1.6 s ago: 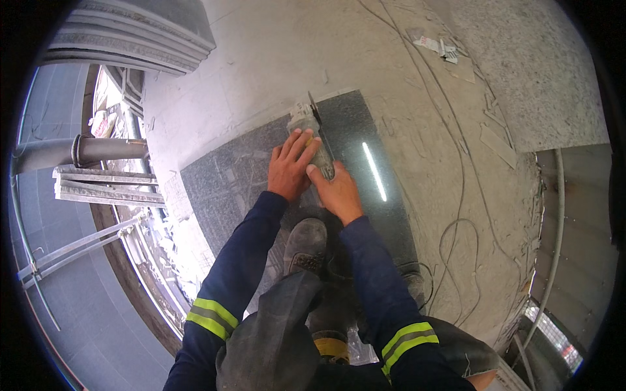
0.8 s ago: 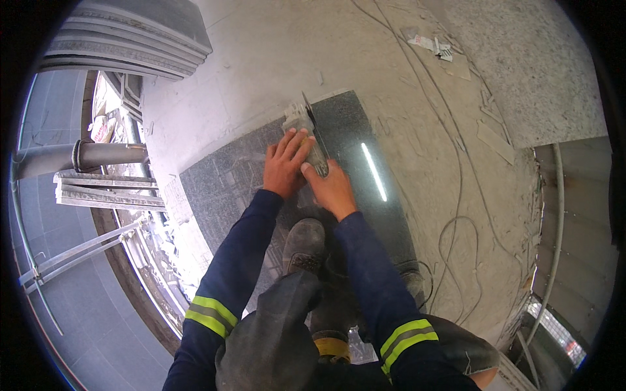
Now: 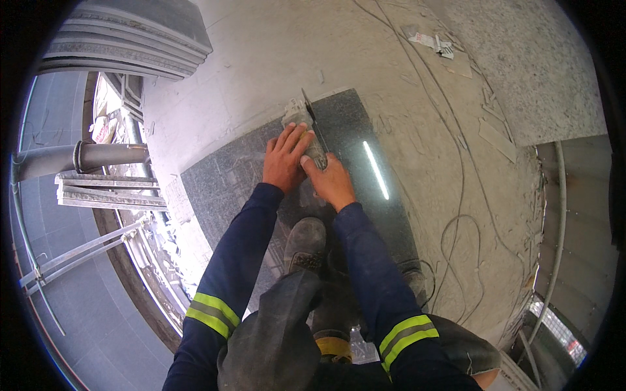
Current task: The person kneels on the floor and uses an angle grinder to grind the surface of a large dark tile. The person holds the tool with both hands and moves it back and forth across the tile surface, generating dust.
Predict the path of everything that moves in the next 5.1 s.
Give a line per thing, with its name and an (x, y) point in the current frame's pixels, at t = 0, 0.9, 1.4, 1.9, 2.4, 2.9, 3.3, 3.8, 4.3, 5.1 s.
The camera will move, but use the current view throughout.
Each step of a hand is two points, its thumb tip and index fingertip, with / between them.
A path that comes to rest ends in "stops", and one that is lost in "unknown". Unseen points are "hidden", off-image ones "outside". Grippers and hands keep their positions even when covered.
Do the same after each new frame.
dusty gray angle grinder: (307, 133) (308, 134) (311, 142) (307, 134) (311, 143) (309, 136) (311, 145) (308, 139) (313, 149) (312, 144)
left hand: (304, 160)/(312, 133) (305, 161)/(313, 133) (307, 170)/(317, 143) (304, 161)/(313, 135) (308, 172)/(317, 146) (304, 161)/(315, 137) (308, 172)/(317, 147) (305, 165)/(316, 140) (308, 175)/(321, 150) (306, 166)/(317, 143)
right hand: (307, 159)/(322, 160) (306, 160)/(321, 161) (311, 171)/(329, 170) (307, 161)/(323, 160) (311, 174)/(330, 169) (309, 163)/(328, 160) (311, 174)/(332, 170) (309, 167)/(329, 163) (313, 179)/(332, 174) (311, 172)/(330, 168)

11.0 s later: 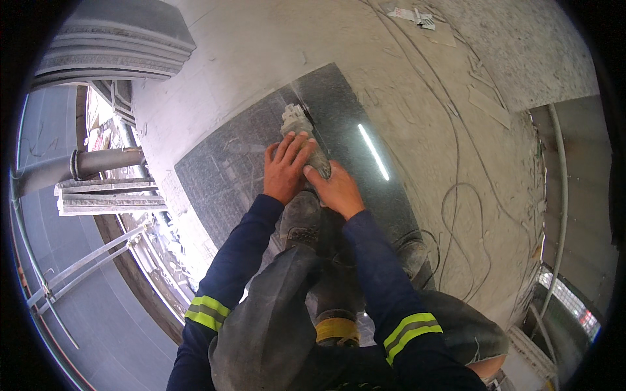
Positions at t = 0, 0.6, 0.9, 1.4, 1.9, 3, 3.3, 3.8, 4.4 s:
left hand: (307, 169)/(313, 141) (303, 161)/(312, 138) (304, 168)/(315, 144) (305, 166)/(314, 141) (302, 162)/(312, 139) (302, 163)/(312, 141) (303, 160)/(312, 137) (308, 167)/(316, 140) (312, 177)/(320, 152)
right hand: (308, 169)/(325, 166) (306, 166)/(325, 162) (309, 173)/(327, 169) (307, 170)/(327, 166) (306, 167)/(324, 164) (305, 168)/(321, 167) (307, 164)/(326, 161) (310, 168)/(325, 167) (314, 181)/(332, 177)

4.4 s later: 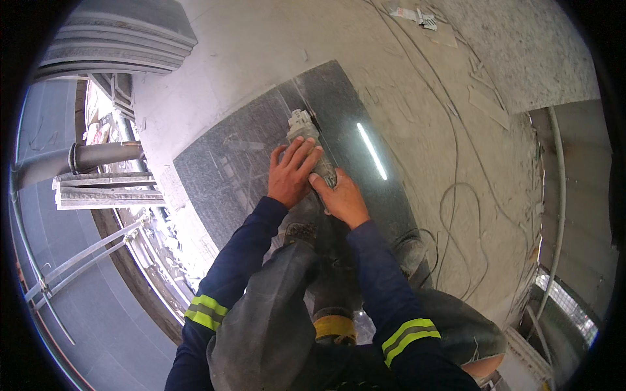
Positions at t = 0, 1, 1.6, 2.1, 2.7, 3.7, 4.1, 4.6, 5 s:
dusty gray angle grinder: (312, 147) (307, 133) (315, 151) (309, 139) (314, 152) (315, 154) (317, 157) (311, 146) (314, 147)
left hand: (311, 173)/(319, 148) (304, 158)/(314, 133) (310, 178)/(323, 153) (306, 163)/(317, 140) (310, 179)/(322, 154) (310, 178)/(322, 156) (313, 182)/(324, 160) (308, 172)/(320, 147) (306, 173)/(320, 149)
right hand: (314, 177)/(331, 174) (308, 161)/(323, 161) (318, 182)/(336, 178) (310, 167)/(324, 169) (316, 182)/(330, 181) (317, 184)/(335, 179) (319, 188)/(335, 185) (314, 175)/(329, 173) (314, 177)/(328, 177)

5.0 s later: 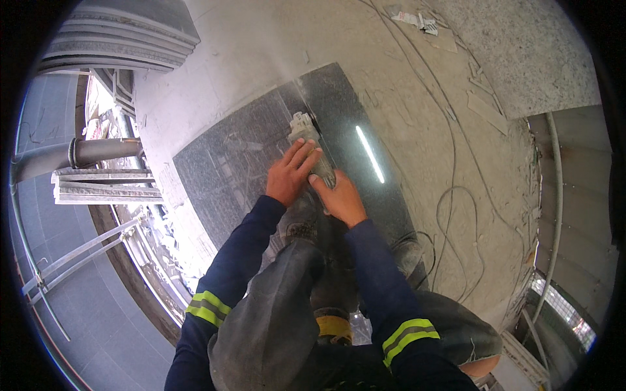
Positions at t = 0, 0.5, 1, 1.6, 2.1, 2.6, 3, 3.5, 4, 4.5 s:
dusty gray angle grinder: (312, 149) (315, 159) (309, 148) (316, 161) (315, 159) (314, 153) (315, 163) (315, 163) (308, 147) (316, 165)
left hand: (304, 174)/(318, 150) (309, 185)/(323, 162) (304, 169)/(316, 149) (311, 186)/(324, 163) (310, 184)/(324, 162) (308, 176)/(321, 154) (309, 184)/(324, 165) (308, 186)/(324, 166) (301, 170)/(316, 149) (305, 184)/(323, 166)
right hand: (312, 177)/(325, 178) (316, 191)/(333, 187) (312, 176)/(325, 174) (318, 192)/(334, 188) (317, 190)/(335, 184) (315, 182)/(328, 181) (317, 193)/(336, 188) (317, 194)/(336, 188) (309, 176)/(330, 170) (316, 195)/(338, 185)

